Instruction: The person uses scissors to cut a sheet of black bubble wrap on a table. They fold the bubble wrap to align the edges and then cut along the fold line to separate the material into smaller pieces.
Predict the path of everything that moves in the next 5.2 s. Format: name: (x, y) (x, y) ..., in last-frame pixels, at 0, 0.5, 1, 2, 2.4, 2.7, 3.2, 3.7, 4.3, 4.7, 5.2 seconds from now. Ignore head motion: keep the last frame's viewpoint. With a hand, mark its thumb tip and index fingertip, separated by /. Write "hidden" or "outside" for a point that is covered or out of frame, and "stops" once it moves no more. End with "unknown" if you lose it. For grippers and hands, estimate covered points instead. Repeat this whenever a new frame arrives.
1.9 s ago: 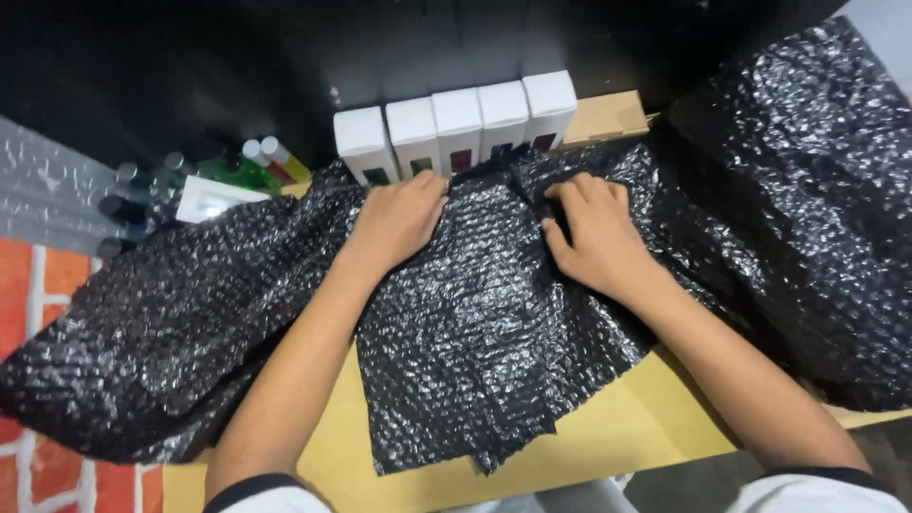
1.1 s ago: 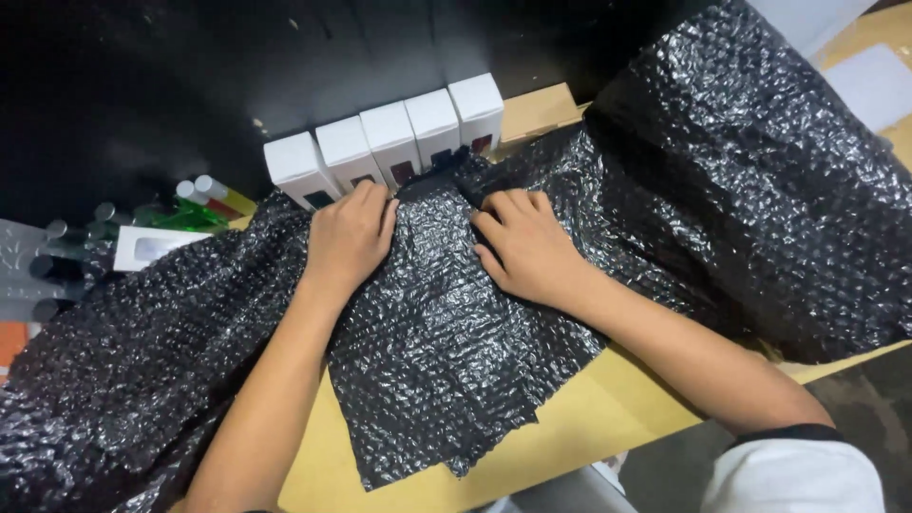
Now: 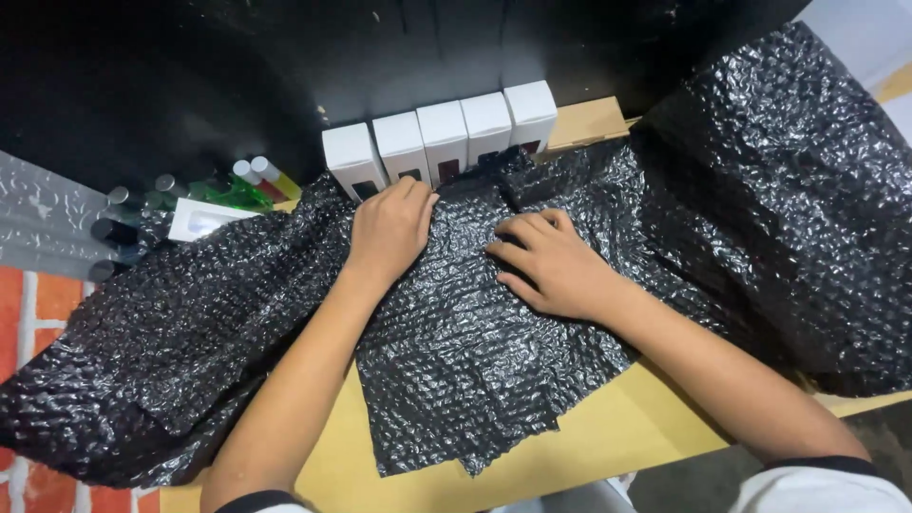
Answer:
large black bubble wrap sheet: (499, 328) (498, 331) (493, 332) (492, 329) (490, 327) (492, 327) (495, 335) (496, 332) (501, 315) (513, 309) (514, 317)
left hand: (433, 197)/(426, 204) (428, 204)/(417, 216) (435, 208)/(423, 214) (433, 201)/(423, 205) (433, 197)/(423, 203) (433, 198)/(421, 206) (431, 212)/(426, 226) (429, 213)/(430, 220) (417, 205)/(414, 209) (442, 201)/(435, 204) (442, 204)/(435, 205)
right hand: (498, 275)/(491, 252) (504, 267)/(492, 231) (504, 269)/(491, 234) (496, 280)/(490, 239) (496, 276)/(489, 234) (510, 255)/(501, 224) (506, 259)/(488, 226) (505, 248)/(488, 226) (530, 232)/(520, 199) (544, 240)/(547, 201) (492, 236)/(487, 206)

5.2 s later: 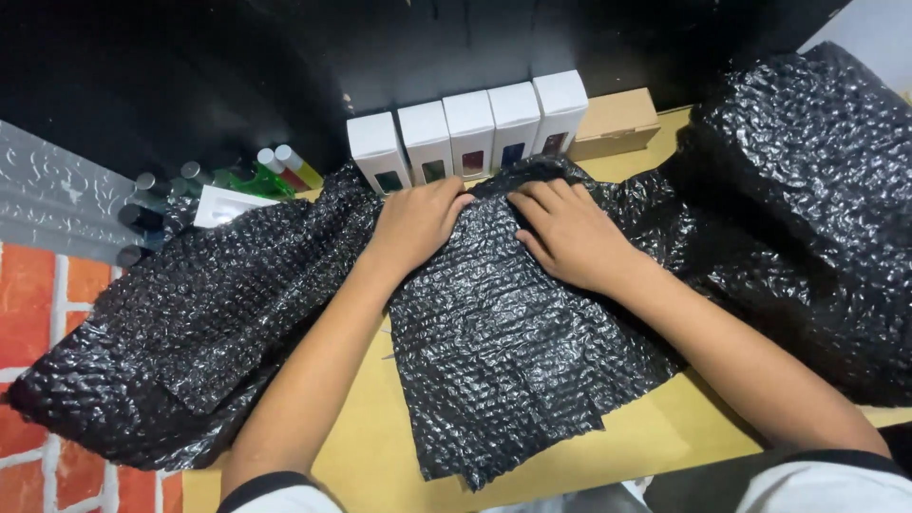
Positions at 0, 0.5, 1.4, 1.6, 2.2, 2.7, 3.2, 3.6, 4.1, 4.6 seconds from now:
large black bubble wrap sheet: (539, 316) (541, 314) (548, 335) (542, 328) (538, 317) (536, 313) (537, 312) (536, 312) (533, 313) (527, 310)
left hand: (467, 198)/(459, 200) (445, 208)/(446, 199) (482, 228)/(485, 211) (475, 223)/(472, 202) (441, 211)/(442, 199) (439, 203)/(443, 188) (430, 197)/(436, 184) (431, 194)/(437, 176) (412, 196)/(415, 196) (386, 212)/(387, 222)
right hand: (518, 232)/(514, 201) (528, 228)/(520, 198) (524, 216)/(524, 197) (526, 213)/(527, 203) (540, 198)/(536, 191) (543, 201)/(542, 188) (545, 199)/(543, 186) (545, 200)/(544, 188) (550, 193)/(544, 169) (543, 203)/(540, 176)

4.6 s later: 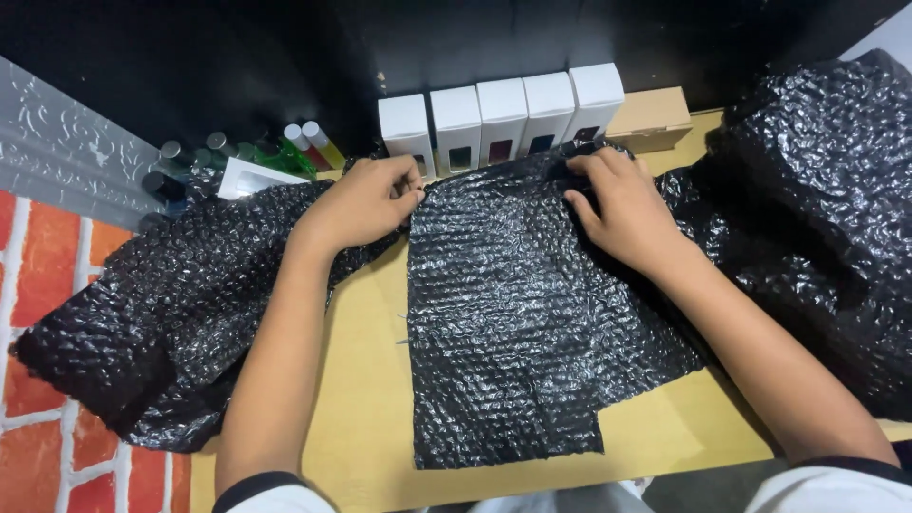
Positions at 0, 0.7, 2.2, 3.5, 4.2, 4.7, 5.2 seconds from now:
large black bubble wrap sheet: (549, 302) (557, 326) (568, 322) stops
left hand: (415, 193)/(415, 203) (435, 221)/(430, 225) (424, 215)/(421, 219) (421, 206)/(419, 206) stops
right hand: (570, 195)/(570, 168) (589, 220)/(602, 220) (578, 195)/(586, 179) (587, 197)/(586, 178) (585, 199)/(595, 181) (588, 197)/(593, 182) (590, 190)/(590, 181)

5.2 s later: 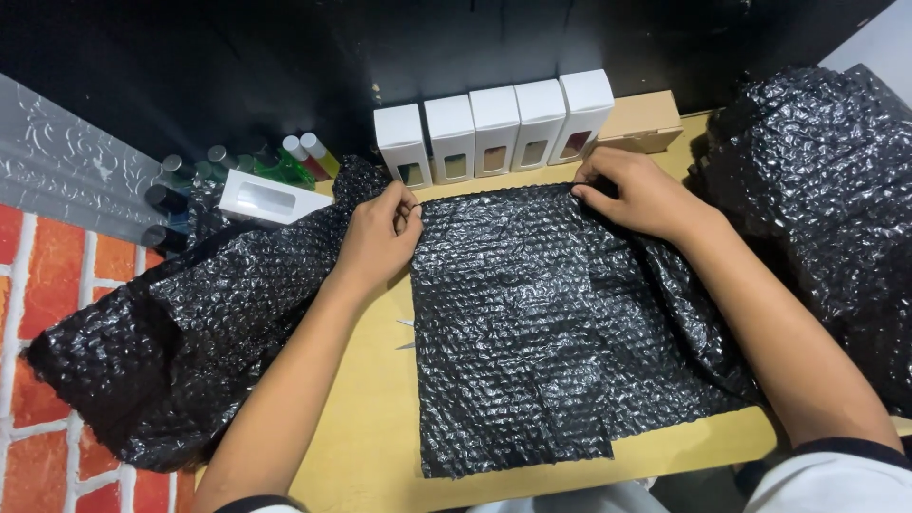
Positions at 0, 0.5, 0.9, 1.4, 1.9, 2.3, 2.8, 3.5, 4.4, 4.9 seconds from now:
large black bubble wrap sheet: (563, 321) (564, 322) (562, 318) (565, 319) (565, 318) (563, 316) (566, 279) (556, 305) (588, 291) (566, 312)
black-handled scissors: (408, 335) (408, 335) (408, 335) (408, 335) (408, 335) (408, 335) (408, 335) hidden (629, 195) (590, 255)
left hand: (415, 216)/(414, 215) (414, 212)/(413, 214) (415, 206)/(419, 204) (416, 217)/(441, 216) (427, 221)/(451, 215) (429, 222)/(453, 215) (431, 222)/(453, 217) (434, 219)/(452, 212) (436, 219)/(455, 206) (432, 220)/(450, 212)
right hand: (581, 194)/(581, 185) (581, 193)/(582, 187) (581, 194)/(582, 188) (580, 195)/(583, 190) (577, 196)/(584, 190) (574, 193)/(591, 179) (435, 346)/(411, 323) (408, 351)/(408, 344) (663, 152)/(644, 161) (567, 208)/(551, 210)

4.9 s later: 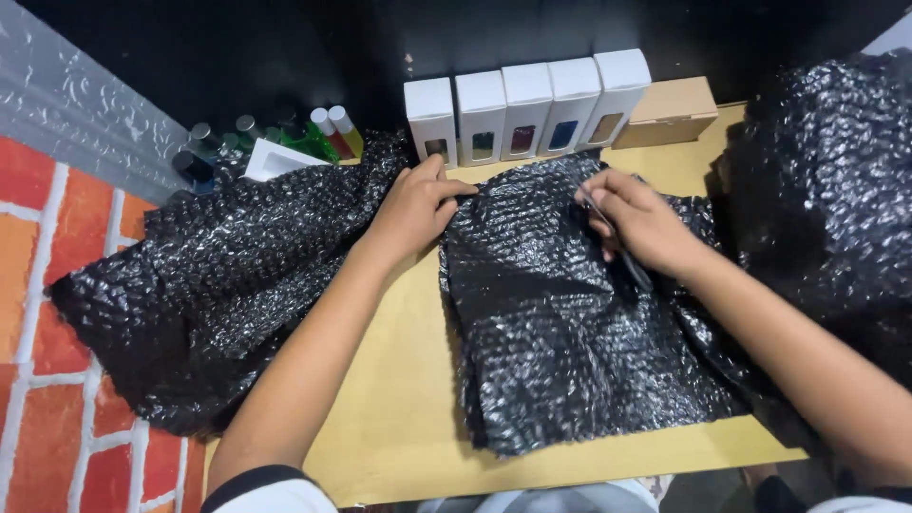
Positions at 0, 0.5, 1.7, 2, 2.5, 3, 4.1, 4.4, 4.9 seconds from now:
large black bubble wrap sheet: (587, 302) (587, 307) (596, 277) (586, 273) (588, 280) (593, 280) (594, 288) stops
black-handled scissors: (616, 242) (595, 240) (486, 281) (487, 283) (481, 304) stops
left hand: (454, 204)/(472, 197) (451, 204)/(474, 195) (446, 196)/(473, 193) (448, 197)/(474, 195) (449, 195)/(474, 194) (446, 195)/(476, 193) (446, 190)/(474, 191) (445, 188)/(476, 189) (444, 185)/(473, 176)
right hand: (594, 193)/(577, 196) (588, 246)/(567, 223) (469, 336)/(480, 265) (473, 332)/(480, 266) (476, 339)/(472, 292) (472, 347)/(471, 292) (478, 344)/(477, 291) (471, 346)/(476, 289) (470, 346)/(476, 291)

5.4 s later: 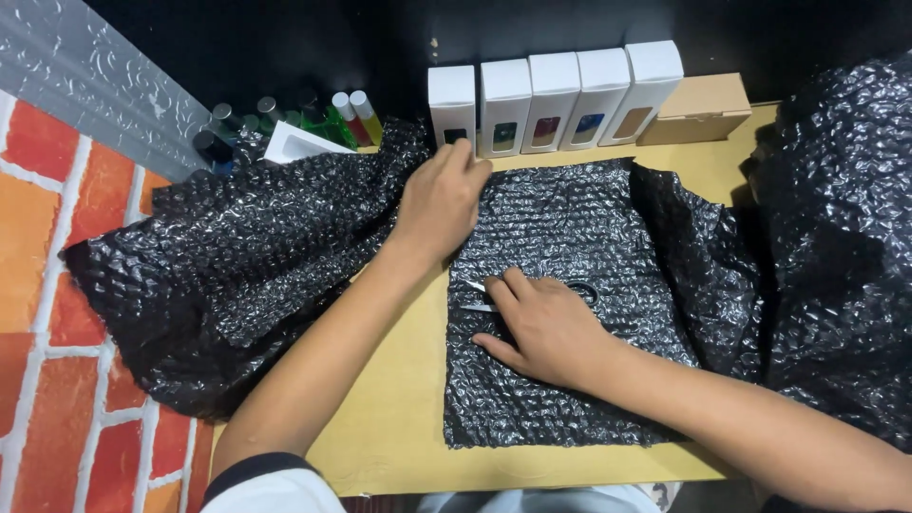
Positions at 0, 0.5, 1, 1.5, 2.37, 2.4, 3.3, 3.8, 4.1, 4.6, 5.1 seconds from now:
black-handled scissors: (496, 299) (500, 291) (642, 195) (640, 184) (658, 153) (658, 149) (642, 184) (631, 192) (618, 218) (623, 208) (616, 215)
left hand: (475, 176)/(483, 178) (519, 229)/(527, 199) (519, 233)/(538, 205) (519, 233)/(537, 199) (529, 223)/(525, 196) (529, 223)/(527, 197) (539, 259)/(526, 212) (541, 262)/(528, 209) (540, 261)/(528, 207) (536, 257)/(525, 205) (538, 255)/(524, 193)
right hand: (480, 339)/(487, 287) (492, 324)/(498, 280) (644, 216)/(656, 199) (643, 206)/(649, 185) (662, 177)/(657, 155) (666, 173)/(659, 149) (644, 207)/(647, 182) (635, 215)/(630, 182) (615, 229)/(604, 201) (618, 221)/(610, 193) (619, 231)/(604, 185)

